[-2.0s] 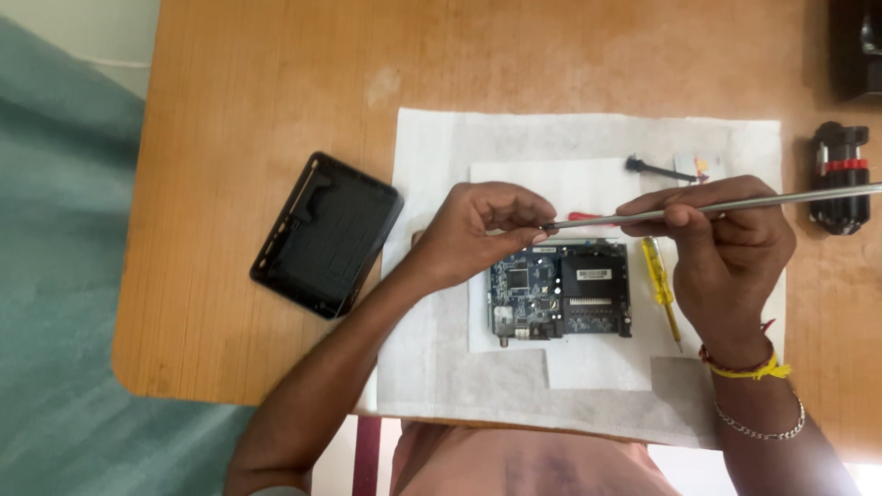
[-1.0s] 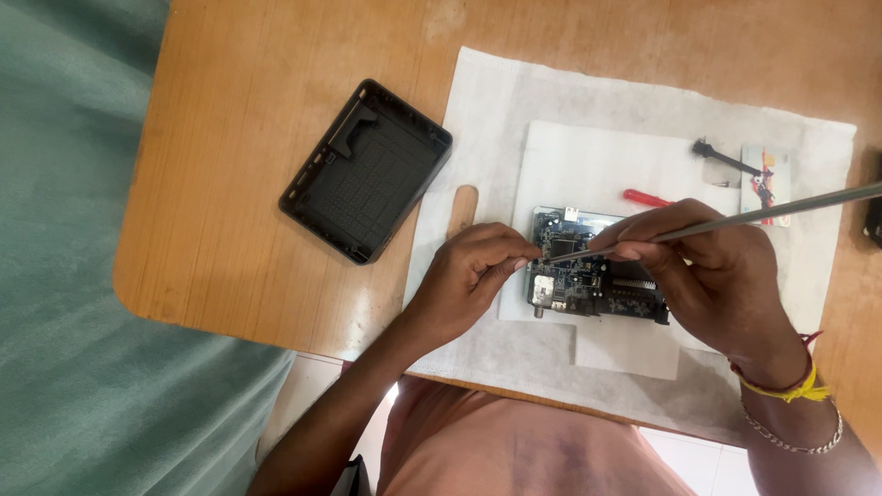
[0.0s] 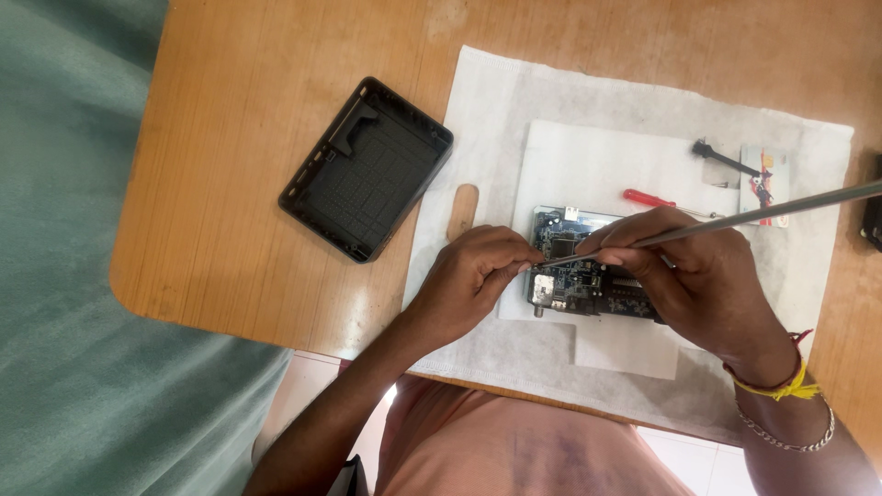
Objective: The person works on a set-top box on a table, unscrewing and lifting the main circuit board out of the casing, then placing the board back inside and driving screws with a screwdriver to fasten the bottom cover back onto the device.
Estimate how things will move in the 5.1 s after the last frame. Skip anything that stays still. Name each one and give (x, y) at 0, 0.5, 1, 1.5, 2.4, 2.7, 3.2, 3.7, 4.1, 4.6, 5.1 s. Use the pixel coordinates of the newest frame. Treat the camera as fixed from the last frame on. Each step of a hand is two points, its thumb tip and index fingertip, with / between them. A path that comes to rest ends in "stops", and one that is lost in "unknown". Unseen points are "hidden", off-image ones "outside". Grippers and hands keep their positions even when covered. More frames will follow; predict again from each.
long screwdriver with black and orange handle: (799, 204) (775, 186) (723, 161) (715, 174) (733, 210) (716, 166) (692, 196) (703, 178) (714, 183) (699, 195) (877, 166)
left hand: (527, 265)/(539, 258) (545, 269)/(555, 253) (554, 273)/(570, 252) (557, 270)/(569, 252) (559, 272)/(569, 257) (563, 278)/(566, 257) (555, 268)/(564, 259) (558, 288)/(575, 231) (532, 327)/(555, 199) (531, 327)/(553, 204) (546, 334)/(573, 196)
right hand: (612, 252)/(604, 250) (585, 258)/(591, 245) (581, 263)/(570, 260) (579, 270)/(570, 255) (574, 290)/(570, 258) (582, 252)/(579, 248) (562, 262)/(570, 255) (579, 258)/(567, 247) (584, 255)/(569, 252) (574, 254)/(571, 257) (628, 233)/(642, 229)

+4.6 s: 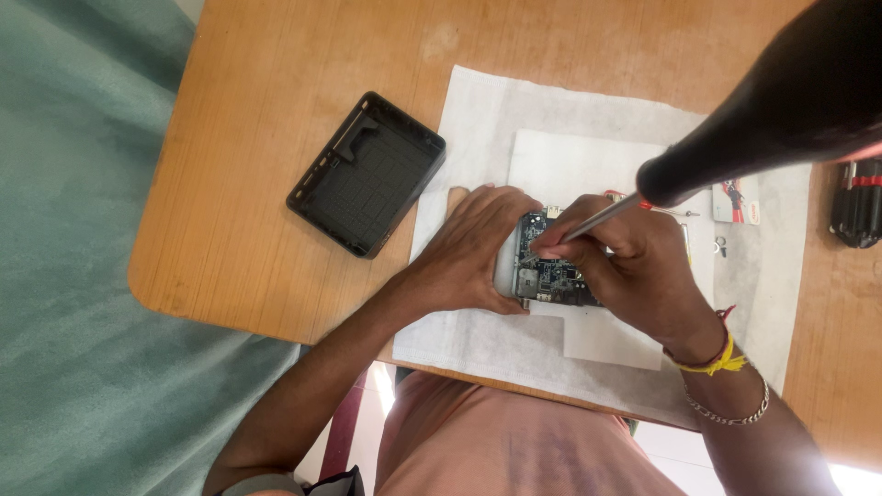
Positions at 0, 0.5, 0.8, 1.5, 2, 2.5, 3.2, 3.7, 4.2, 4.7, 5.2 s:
long screwdriver with black and orange handle: (661, 182) (827, 142) outside (740, 108) (667, 133) (671, 119) stops
circuit board on grey metal base plate: (573, 269) (573, 269) (573, 269) (573, 269) (573, 269) (573, 269) (588, 275) (590, 269) (611, 232) (622, 229) (673, 204)
black plastic set-top box casing: (365, 174) (365, 174) (365, 174) (365, 174) (365, 174) (365, 174) (365, 174) (365, 174) (365, 174) (365, 174) (394, 172)
left hand: (522, 323)/(539, 204) (535, 325)/(556, 193) (598, 194)/(616, 172) (539, 129)/(561, 124) (530, 120)/(536, 123) (561, 157)/(565, 144) (558, 221)/(544, 217) (552, 226)/(544, 207) (566, 201)/(575, 164) (571, 200)/(580, 163) (419, 235)/(353, 114)
right hand: (556, 243)/(552, 244) (601, 219)/(613, 214) (666, 151)/(675, 137) (844, 101)/(863, 66) (747, 168)/(772, 138) (777, 145)/(809, 115) (655, 279)/(672, 233) (662, 273)/(677, 231) (679, 237)/(714, 205) (690, 240)/(731, 210) (716, 248)/(778, 207)

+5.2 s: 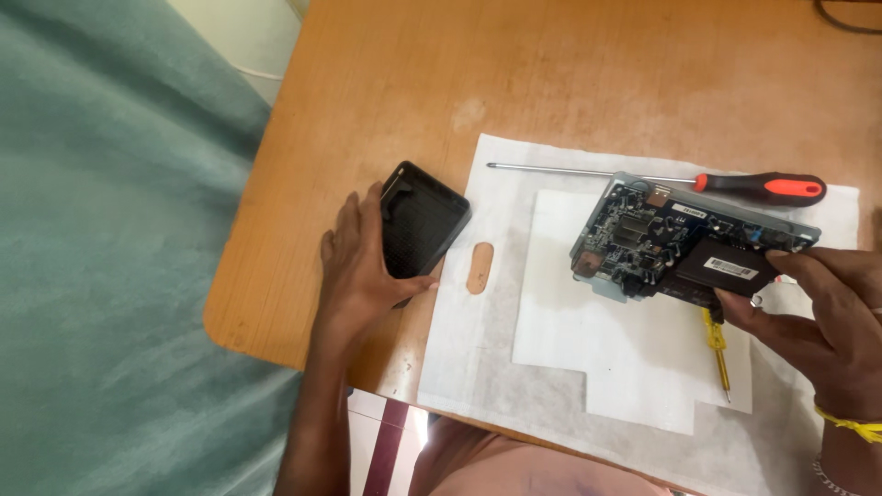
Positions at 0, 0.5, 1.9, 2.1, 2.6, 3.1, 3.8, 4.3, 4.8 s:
circuit board on grey metal base plate: (686, 248) (706, 233) (741, 211) (771, 209) (739, 206) (721, 214) (670, 248) (658, 255) (626, 242)
black plastic set-top box casing: (413, 227) (442, 235) (552, 307) (558, 297) (595, 310) (591, 308) (618, 345) stops
left hand: (433, 286)/(370, 183) (455, 297)/(392, 187) (576, 239)/(574, 242) (528, 234)/(529, 237) (524, 311)/(508, 324) (526, 316)/(513, 326) (663, 345)/(664, 230) (675, 360)/(718, 210) (625, 324)/(623, 187)
right hand: (728, 294)/(780, 252) (740, 277)/(805, 247) (781, 273)/(862, 258) (799, 274)/outside (782, 267)/(868, 248) (767, 268)/(850, 249) (736, 286)/(795, 251) (720, 292)/(768, 253) (797, 256)/(780, 230)

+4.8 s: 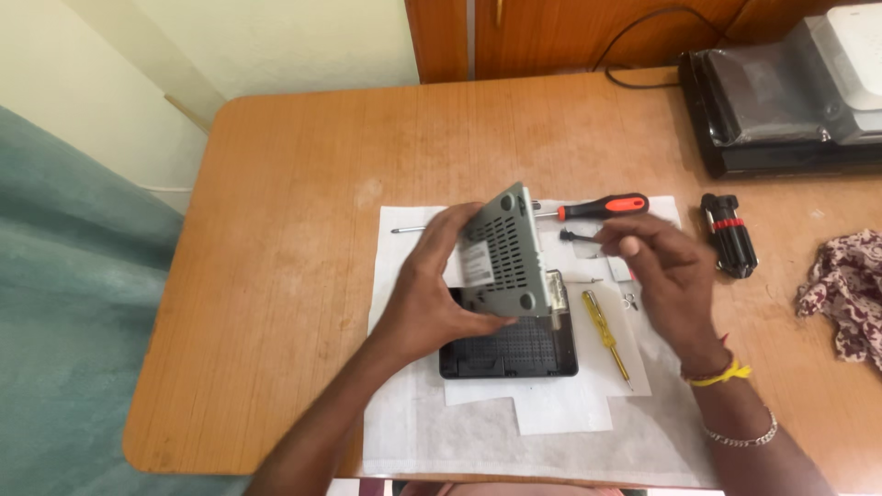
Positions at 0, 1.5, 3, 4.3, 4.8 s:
circuit board on grey metal base plate: (506, 255) (506, 299) (502, 308) stops
left hand: (509, 324)/(479, 209) (444, 272)/(443, 261) (440, 275)/(438, 276) (442, 278)/(445, 281) (437, 277)/(435, 280)
right hand: (620, 239)/(607, 221) (556, 278)/(548, 255) (559, 291)/(554, 269) stops

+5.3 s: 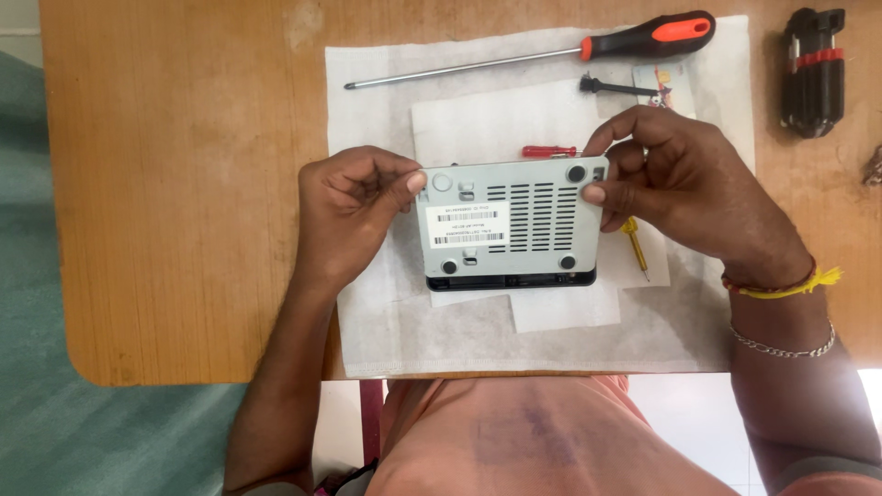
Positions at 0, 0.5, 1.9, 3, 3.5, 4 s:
circuit board on grey metal base plate: (510, 218) (513, 223) (521, 235) (519, 234) (520, 230) (515, 226)
black plastic set-top box casing: (511, 281) (511, 281) (511, 281) (511, 281) (523, 233) (513, 230)
left hand: (421, 178)/(418, 178) (427, 181)/(426, 184) (434, 187)/(435, 189) (446, 203)/(436, 185) (464, 220)/(436, 176) (475, 233)/(425, 174)
right hand: (588, 190)/(587, 160) (588, 197)/(583, 167) (602, 200)/(605, 191) (582, 209)/(603, 187) (578, 222)/(586, 167) (567, 230)/(591, 149)

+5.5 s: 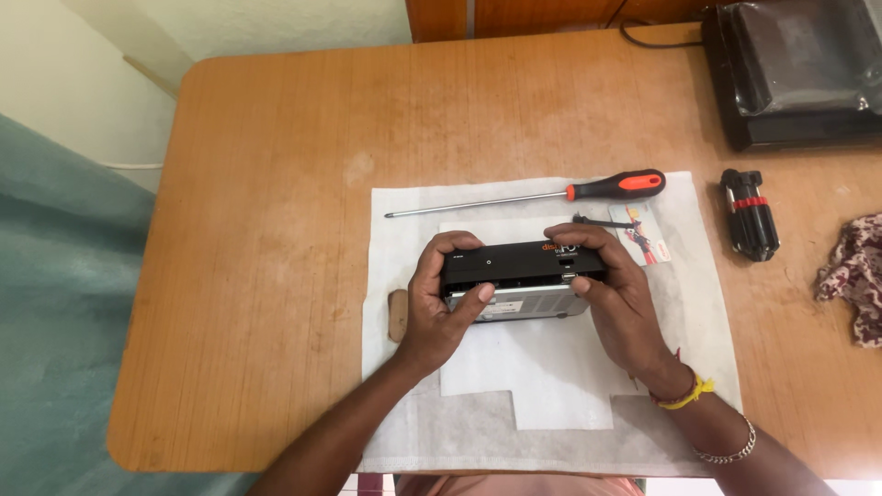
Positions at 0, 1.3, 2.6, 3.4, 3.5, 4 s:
left hand: (492, 287)/(478, 248) (492, 286)/(475, 250) (498, 318)/(484, 269) (498, 315)/(485, 270) (500, 315)/(485, 269) (486, 314)/(477, 259)
right hand: (572, 283)/(558, 240) (545, 279)/(564, 241) (556, 304)/(565, 245) stops

